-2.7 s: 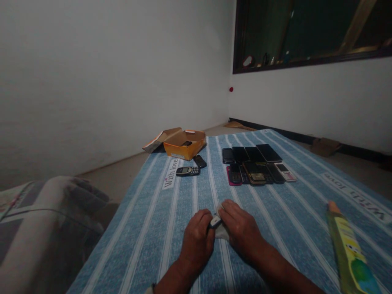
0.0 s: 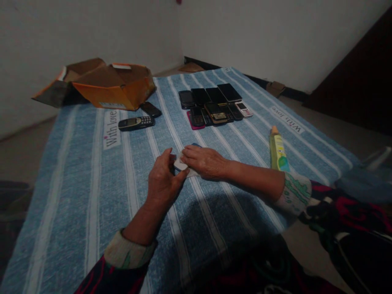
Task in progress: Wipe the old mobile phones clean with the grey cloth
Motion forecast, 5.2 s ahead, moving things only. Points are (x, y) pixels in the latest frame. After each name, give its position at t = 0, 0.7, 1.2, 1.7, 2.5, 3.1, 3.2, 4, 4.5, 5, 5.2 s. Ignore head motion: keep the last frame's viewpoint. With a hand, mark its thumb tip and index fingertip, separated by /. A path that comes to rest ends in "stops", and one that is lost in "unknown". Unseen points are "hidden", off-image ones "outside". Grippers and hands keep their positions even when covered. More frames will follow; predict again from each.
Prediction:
grey cloth: (190, 169) (191, 167) (189, 162) (188, 158) (181, 163) (176, 166) (179, 162) (171, 169) (176, 164) stops
left hand: (185, 169)/(173, 150) (187, 169)/(174, 151) (186, 169)/(173, 151) (183, 170)/(172, 153) (178, 171)/(171, 154) (176, 172)/(170, 155) (177, 173)/(170, 155) (175, 175)/(169, 156) (176, 176)/(169, 157) (176, 176)/(168, 161) (178, 176)/(169, 163)
right hand: (188, 167)/(183, 163) (196, 167)/(183, 163) (188, 165)/(183, 164) (193, 168)/(184, 162) unknown

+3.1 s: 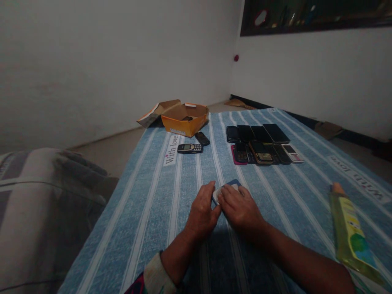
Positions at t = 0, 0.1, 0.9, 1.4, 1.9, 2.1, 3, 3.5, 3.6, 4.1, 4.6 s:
blue and white mobile phone: (225, 191) (224, 192) (227, 190) (224, 191) (227, 190) (223, 194) (223, 185) (221, 186) (221, 183) stops
grey cloth: (220, 196) (223, 192) (214, 196) (219, 194) (217, 196) (217, 195) (221, 190) (226, 178) (217, 186) stops
left hand: (218, 202)/(217, 183) (218, 202)/(216, 183) (216, 204)/(216, 184) (216, 205)/(215, 185) (216, 205)/(213, 187) (218, 206)/(213, 190) (216, 198)/(215, 197) (216, 197)/(220, 192) (216, 197)/(220, 191) stops
right hand: (225, 205)/(218, 197) (228, 200)/(220, 193) (220, 202)/(212, 196) (226, 202)/(216, 195) (224, 205)/(216, 198) (232, 196)/(223, 189) (230, 201)/(220, 193) (233, 189)/(221, 181) (227, 195)/(216, 187) stops

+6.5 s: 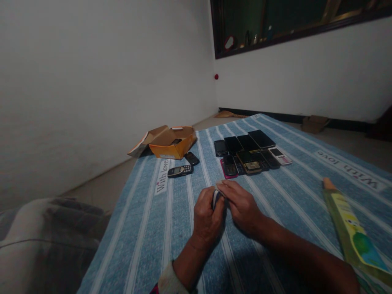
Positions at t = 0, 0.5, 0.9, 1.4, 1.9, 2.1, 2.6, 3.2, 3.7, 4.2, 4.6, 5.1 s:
blue and white mobile phone: (217, 197) (215, 200) (214, 200) (214, 203) (214, 199) (213, 198) (213, 196) (212, 199) (209, 204) stops
grey cloth: (219, 187) (220, 193) (221, 190) (219, 192) (229, 212) (229, 215) (226, 202) (217, 189) (215, 194) (215, 190) (217, 189) (215, 193)
right hand: (229, 195)/(215, 185) (226, 199)/(213, 189) (227, 201)/(212, 191) (225, 202)/(210, 194) (228, 199)/(212, 189) (226, 203)/(211, 192) (230, 198)/(214, 185) (226, 201)/(211, 197) (225, 205)/(211, 198) (226, 205)/(212, 197) (226, 204)/(212, 196) (225, 208)/(212, 200)

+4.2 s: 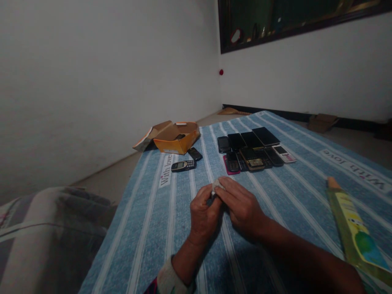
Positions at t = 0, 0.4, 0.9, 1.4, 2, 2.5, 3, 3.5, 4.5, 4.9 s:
blue and white mobile phone: (213, 195) (213, 195) (212, 196) (210, 200) (212, 198) (213, 196) (213, 198) (213, 200) (212, 197) (204, 200)
grey cloth: (217, 185) (219, 183) (217, 187) (214, 192) (214, 192) (217, 187) (212, 195) (215, 191) (223, 205) (221, 214)
left hand: (219, 194)/(222, 188) (220, 194)/(222, 189) (218, 195)/(221, 189) (218, 197)/(222, 189) (218, 197)/(222, 189) (219, 197)/(223, 190) (218, 198)/(223, 190) (220, 198)/(224, 191) (217, 198)/(220, 193) (210, 203)/(212, 198)
right hand: (228, 199)/(214, 191) (227, 198)/(214, 190) (227, 202)/(214, 194) (221, 207)/(211, 200) (223, 206)/(212, 199) (231, 200)/(214, 193) (222, 208)/(211, 201) (224, 207)/(211, 202) (228, 198)/(212, 188) (225, 207)/(208, 193)

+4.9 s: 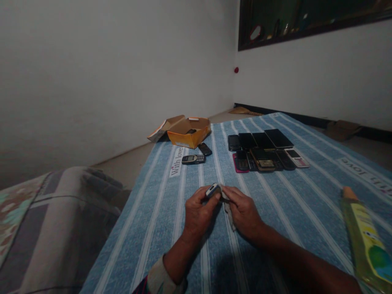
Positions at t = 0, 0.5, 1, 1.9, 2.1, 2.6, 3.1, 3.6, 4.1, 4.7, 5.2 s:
blue and white mobile phone: (213, 192) (210, 199) (209, 206) (207, 211) (202, 215) (202, 215) (204, 213) (210, 207) (217, 198) (220, 195) (220, 195)
grey cloth: (228, 207) (217, 197) (219, 199) (217, 200) (204, 209) (204, 208) (208, 207) (224, 196) (233, 202) (236, 207) (233, 194)
left hand: (218, 195)/(220, 190) (218, 202)/(220, 194) (213, 212)/(215, 205) (208, 217)/(213, 212) (208, 216)/(214, 213) (209, 216)/(213, 213) (208, 215)/(213, 211) (209, 215)/(213, 210) (221, 201)/(220, 204) stops
right hand: (232, 201)/(216, 185) (229, 204)/(213, 192) (228, 209)/(214, 199) (221, 212)/(211, 205) (212, 221)/(202, 213) (214, 220)/(204, 212) (218, 216)/(208, 208) (231, 199)/(216, 193) (237, 192)/(224, 187) (236, 214)/(229, 202) (239, 191)/(232, 197)

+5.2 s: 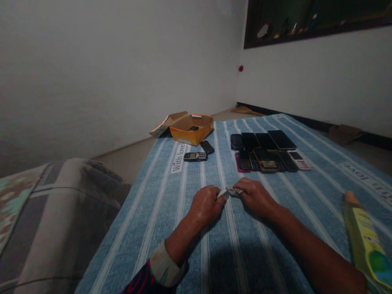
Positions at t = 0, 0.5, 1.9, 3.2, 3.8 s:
blue and white mobile phone: (221, 194) (221, 194) (208, 191) (209, 199) (209, 199)
grey cloth: (235, 193) (225, 188) (223, 198) (214, 197) (214, 197)
left hand: (224, 196)/(221, 204) (223, 197)/(223, 200) (212, 197)/(211, 199) (216, 203)/(214, 206) (213, 205)/(212, 208)
right hand: (241, 190)/(233, 196) (233, 194)/(224, 193) (226, 196)/(214, 190) (222, 200)/(214, 202) (223, 200)/(215, 203)

